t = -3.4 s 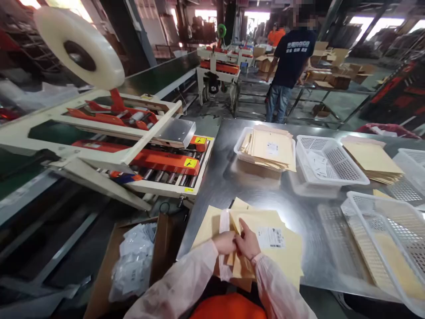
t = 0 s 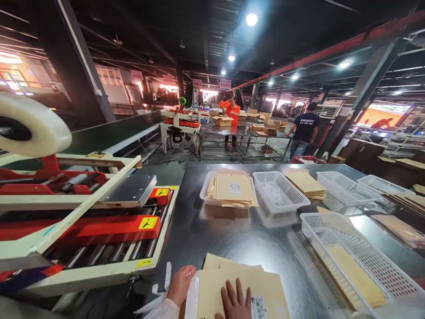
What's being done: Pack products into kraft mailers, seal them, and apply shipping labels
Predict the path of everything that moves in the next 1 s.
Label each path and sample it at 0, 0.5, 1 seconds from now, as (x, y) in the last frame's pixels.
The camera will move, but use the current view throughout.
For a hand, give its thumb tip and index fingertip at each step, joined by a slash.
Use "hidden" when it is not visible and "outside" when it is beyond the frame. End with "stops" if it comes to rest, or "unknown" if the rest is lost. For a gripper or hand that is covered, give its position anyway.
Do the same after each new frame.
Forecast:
white adhesive backing strip: (193, 297) (169, 300) outside
left hand: (195, 269)/(197, 273) (162, 259)/(168, 262) (205, 291)/(203, 283)
right hand: (215, 313)/(219, 289) (213, 305)/(220, 281) (209, 316)/(209, 293)

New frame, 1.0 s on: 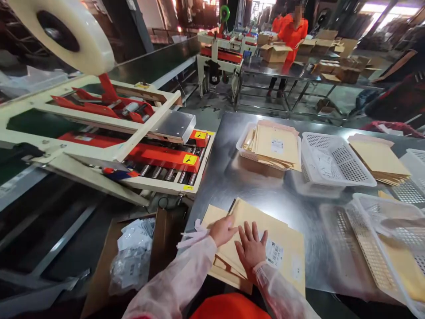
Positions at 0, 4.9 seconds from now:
right hand: (237, 241)/(238, 227) outside

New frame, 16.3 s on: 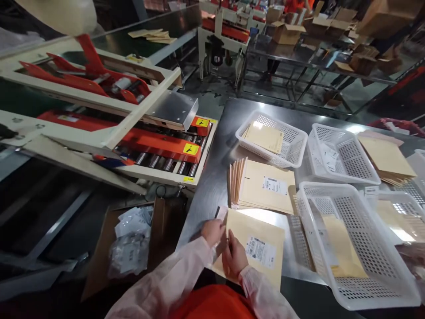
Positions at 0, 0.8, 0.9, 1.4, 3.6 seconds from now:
labeled kraft mailer: (252, 248) (238, 241) (236, 237) (241, 238) (217, 215)
labeled kraft mailer: (267, 186) (267, 186) (267, 186) (267, 186) (264, 215)
flat tan product packet: (264, 137) (264, 137) (264, 137) (264, 137) (197, 230)
white adhesive backing strip: (220, 215) (182, 245) (176, 250) hidden hidden
left hand: (224, 225)/(225, 227) (178, 217)/(172, 223) (187, 221)/(183, 226) (221, 212)/(217, 215) (178, 228)/(183, 227)
right hand: (225, 243)/(224, 228) (226, 239)/(222, 227) (224, 235)/(221, 223) (223, 233)/(220, 221) (238, 221)/(234, 215)

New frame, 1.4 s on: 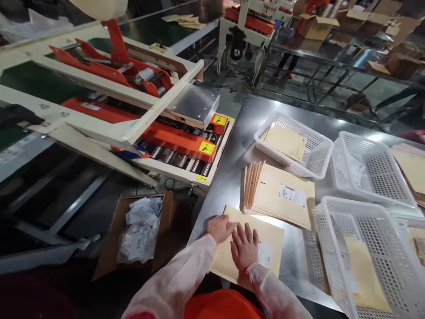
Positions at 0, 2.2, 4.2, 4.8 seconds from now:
labeled kraft mailer: (251, 249) (229, 222) stops
labeled kraft mailer: (284, 194) (285, 233) (282, 263) (290, 255)
flat tan product packet: (286, 142) (211, 238) hidden hidden
left hand: (232, 218)/(228, 220) (191, 234)/(194, 231) (238, 236)/(235, 232) (239, 263)/(232, 263)
right hand: (233, 240)/(230, 228) (251, 232)/(247, 224) (243, 248)/(240, 235) (242, 247)/(240, 234)

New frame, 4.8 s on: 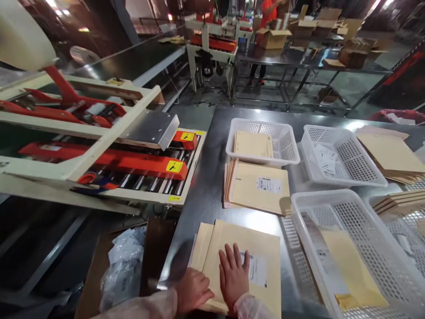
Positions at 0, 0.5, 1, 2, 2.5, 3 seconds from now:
labeled kraft mailer: (244, 266) (273, 220) stops
labeled kraft mailer: (260, 187) (260, 187) (265, 188) (232, 259) (227, 262) (239, 252)
flat tan product packet: (254, 145) (257, 145) (231, 136) hidden hidden hidden
white adhesive backing strip: hidden hidden (233, 184) (212, 232) (201, 257) (171, 249)
left hand: (217, 283)/(210, 285) (248, 147)/(241, 148) (216, 143)/(216, 147) (204, 272)/(204, 278) (195, 221)/(196, 223) (167, 226)/(167, 228)

